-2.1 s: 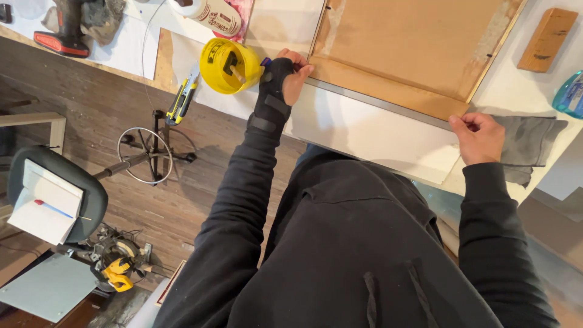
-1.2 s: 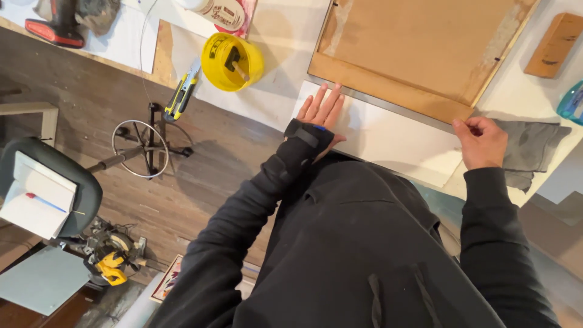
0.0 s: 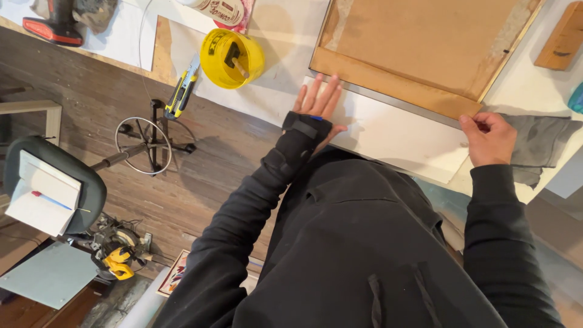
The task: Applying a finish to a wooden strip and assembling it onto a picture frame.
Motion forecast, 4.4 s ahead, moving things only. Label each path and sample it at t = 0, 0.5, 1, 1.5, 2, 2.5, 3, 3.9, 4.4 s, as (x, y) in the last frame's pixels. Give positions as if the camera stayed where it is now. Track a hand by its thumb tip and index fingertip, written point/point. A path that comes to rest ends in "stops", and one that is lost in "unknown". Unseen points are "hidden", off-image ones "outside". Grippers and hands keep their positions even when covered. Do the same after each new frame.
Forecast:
left hand: (346, 133)/(337, 86) (368, 135)/(371, 88) (391, 155)/(414, 112) (407, 158)/(435, 116) (406, 159)/(434, 118) (411, 163)/(442, 122) (352, 144)/(357, 97) (293, 131)/(284, 133) (312, 75)/(303, 76)
right hand: (465, 118)/(472, 120) (464, 119)/(471, 123) (465, 118)/(473, 124) (464, 120)/(474, 125) (485, 124)/(503, 123) (467, 121)/(490, 123) (458, 122)/(486, 119) (291, 69)/(301, 41) (471, 121)/(479, 124)

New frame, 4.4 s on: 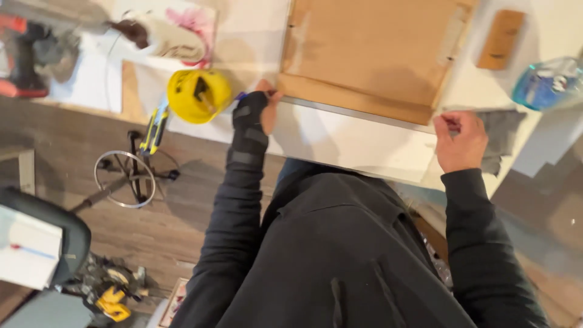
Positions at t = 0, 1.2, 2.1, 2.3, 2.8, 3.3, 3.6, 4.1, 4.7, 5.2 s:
small wooden block: (501, 40) (501, 40) (501, 40) (501, 40) (501, 40) (501, 40) (501, 40) (510, 38) (410, 127) (338, 114)
left hand: (280, 94)/(271, 95) (288, 92)/(277, 94) (289, 87)/(276, 90) (298, 87)/(276, 86) (295, 92)/(279, 94) (282, 92)/(274, 95) (295, 122)/(283, 127) (308, 155)/(299, 164) (282, 190)/(280, 194) (237, 219)/(240, 221)
right hand: (436, 120)/(443, 122) (440, 136)/(457, 140) (441, 139)/(457, 144) (441, 138)/(456, 144) (441, 136)/(457, 142) (448, 136)/(456, 134) (447, 124)/(453, 129) (493, 61)/(521, 42) (424, 144)/(417, 128) (347, 128)/(333, 115)

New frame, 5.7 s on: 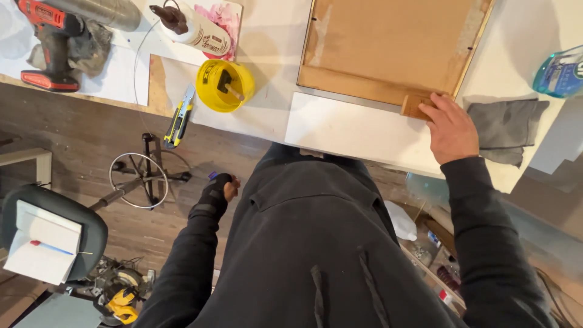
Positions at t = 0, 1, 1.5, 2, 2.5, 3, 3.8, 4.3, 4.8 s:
small wooden block: (424, 108) (425, 112) (332, 90) (376, 101) (379, 101) (432, 108) (373, 97) (334, 86) (356, 88)
left hand: (236, 182)/(238, 188) (263, 153)/(260, 159) (295, 80)/(290, 82) stops
right hand: (427, 124)/(419, 107) (421, 126)/(419, 109) (335, 105)/(329, 87) (375, 115)/(369, 96) (376, 112)/(374, 94) (435, 121)/(433, 103) (371, 107)/(365, 89) (328, 99)/(321, 80) (351, 102)/(347, 83)

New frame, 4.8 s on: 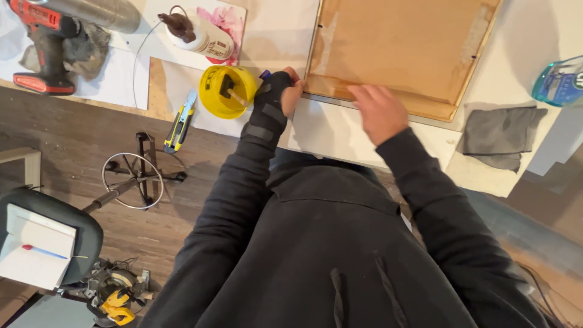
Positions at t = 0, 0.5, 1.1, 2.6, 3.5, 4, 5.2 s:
small wooden block: (359, 94) (437, 115) (418, 112) (328, 89) (329, 89) (389, 103) (438, 131)
right hand: (354, 107)/(351, 89) (445, 125)/(441, 107) (422, 122)/(418, 105) (317, 102)/(325, 85) (318, 102)/(328, 86) (374, 112)/(392, 101) (434, 142)/(441, 120)

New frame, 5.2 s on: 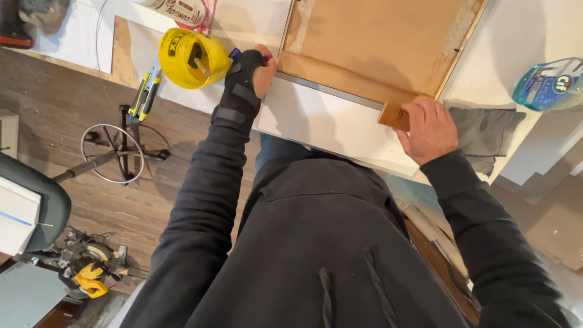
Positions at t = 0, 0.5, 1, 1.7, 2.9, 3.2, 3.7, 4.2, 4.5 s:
small wooden block: (402, 118) (407, 102) (379, 95) (373, 93) (290, 72) (282, 67) (326, 80) (306, 72) (346, 91)
left hand: (274, 59)/(268, 62) (275, 58)/(269, 62) (274, 57)/(268, 61) (272, 57)/(269, 62) (272, 59)/(267, 62) (272, 60)/(268, 63) (278, 66)/(260, 58) (281, 70)/(265, 59) (290, 72)/(286, 60)
right hand: (398, 130)/(405, 107) (403, 109)/(405, 95) (376, 103)/(378, 89) (373, 100)/(372, 88) (291, 81)/(284, 63) (284, 76)/(278, 59) (316, 87)/(319, 70) (304, 79)/(303, 62) (344, 101)/(351, 71)

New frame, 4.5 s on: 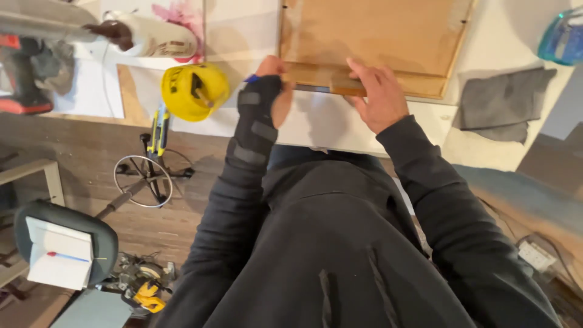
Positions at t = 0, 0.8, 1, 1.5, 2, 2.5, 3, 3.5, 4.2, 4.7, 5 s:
small wooden block: (353, 88) (394, 108) (388, 111) (389, 115) (375, 68) (323, 65) (346, 72) (405, 77) (400, 59) outside outside
left hand: (292, 81)/(286, 71) (282, 133)/(297, 139) (288, 143)/(296, 159) (300, 162)/(308, 163) (273, 160)/(262, 177) (261, 145)/(259, 162) (285, 122)/(284, 121) (353, 107)/(370, 91) (389, 67)/(409, 64) (324, 20)/(319, 5) (264, 52)/(244, 42)
right hand: (354, 98)/(355, 67) (392, 115)/(403, 101) (388, 116)/(397, 102) (383, 119)/(392, 97) (362, 84)/(373, 59) (310, 81)/(312, 50) (336, 88)/(347, 54) (400, 103)/(434, 60) (464, 121)/(496, 93) (476, 126)/(485, 104) (491, 108)/(504, 101)

